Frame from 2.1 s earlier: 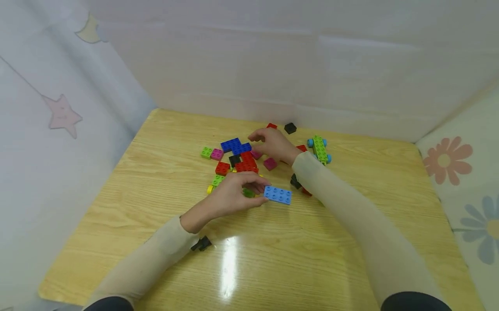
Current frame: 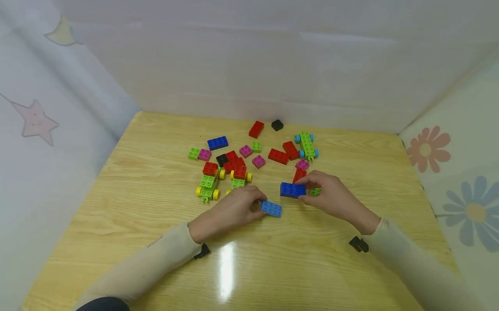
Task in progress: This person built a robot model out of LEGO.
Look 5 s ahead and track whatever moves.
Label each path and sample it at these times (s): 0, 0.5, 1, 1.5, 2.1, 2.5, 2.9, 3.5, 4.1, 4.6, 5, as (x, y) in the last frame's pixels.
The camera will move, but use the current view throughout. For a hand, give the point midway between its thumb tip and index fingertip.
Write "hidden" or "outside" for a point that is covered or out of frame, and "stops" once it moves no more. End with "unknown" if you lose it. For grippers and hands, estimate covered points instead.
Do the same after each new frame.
dark blue 2x4 brick: (293, 190) (284, 206) (282, 208) (282, 208) (282, 208) (282, 208) (282, 209) (287, 202) stops
left hand: (260, 208) (256, 210) (254, 210) (252, 210) (253, 210) (253, 210) (253, 210) (251, 213) stops
right hand: (292, 192) (283, 208) (281, 210) (280, 211) (280, 210) (280, 211) (280, 212) (286, 204) (289, 195) (296, 182) (296, 180)

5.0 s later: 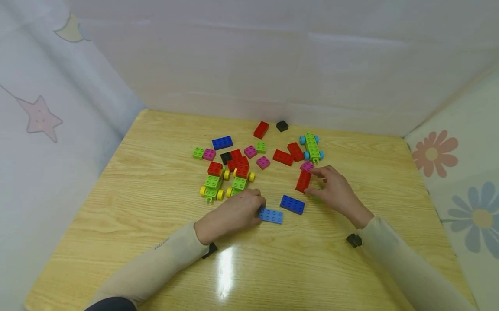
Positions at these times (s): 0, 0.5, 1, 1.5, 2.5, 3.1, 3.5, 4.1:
red 2x4 brick: (303, 181) (303, 181) (302, 183) (301, 185) (296, 200) (286, 214) stops
left hand: (254, 215) (255, 216) (255, 215) (254, 215) (255, 215) (266, 213) (268, 215) (267, 217)
right hand: (301, 181) (298, 181) (298, 182) (296, 184) (290, 202) (280, 216) (279, 219) (277, 220)

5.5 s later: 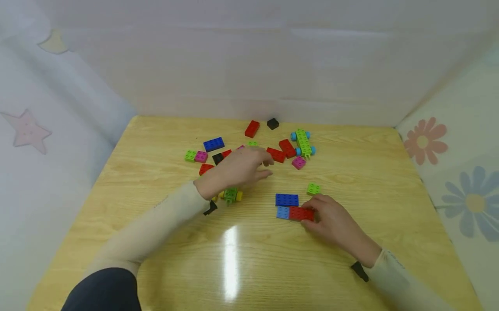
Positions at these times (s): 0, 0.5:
light blue 2x4 brick: (285, 213) (297, 211)
red 2x4 brick: (301, 214) (314, 213)
left hand: (266, 171) (271, 150)
right hand: (296, 216) (308, 215)

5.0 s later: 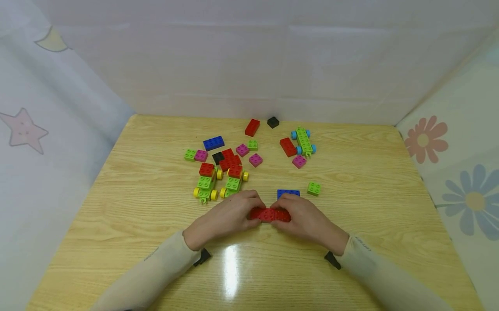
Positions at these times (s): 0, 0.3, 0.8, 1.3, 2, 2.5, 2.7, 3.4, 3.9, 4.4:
light blue 2x4 brick: hidden hidden hidden hidden hidden (239, 189) (221, 178) (214, 170) (219, 173) (220, 173)
red 2x4 brick: (282, 215) (281, 216) (280, 216) (287, 217) (286, 217) (254, 182) (237, 170) (229, 163) (234, 166) (235, 166)
red 2x4 brick: (260, 214) (260, 215) (259, 215) (264, 214) (262, 214) (226, 178) (210, 167) (203, 159) (208, 163) (209, 164)
left hand: (257, 216) (257, 217) (257, 217) (248, 214) (245, 214) (209, 179) (194, 166) (187, 159) (192, 163) (193, 164)
right hand: (265, 218) (266, 219) (266, 220) (282, 218) (287, 220) (255, 186) (239, 174) (229, 167) (234, 169) (233, 169)

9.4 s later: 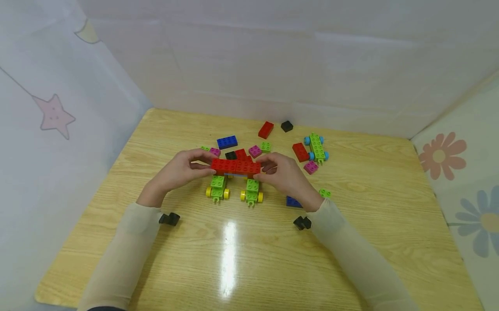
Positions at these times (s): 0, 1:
right hand: (248, 170) (266, 166)

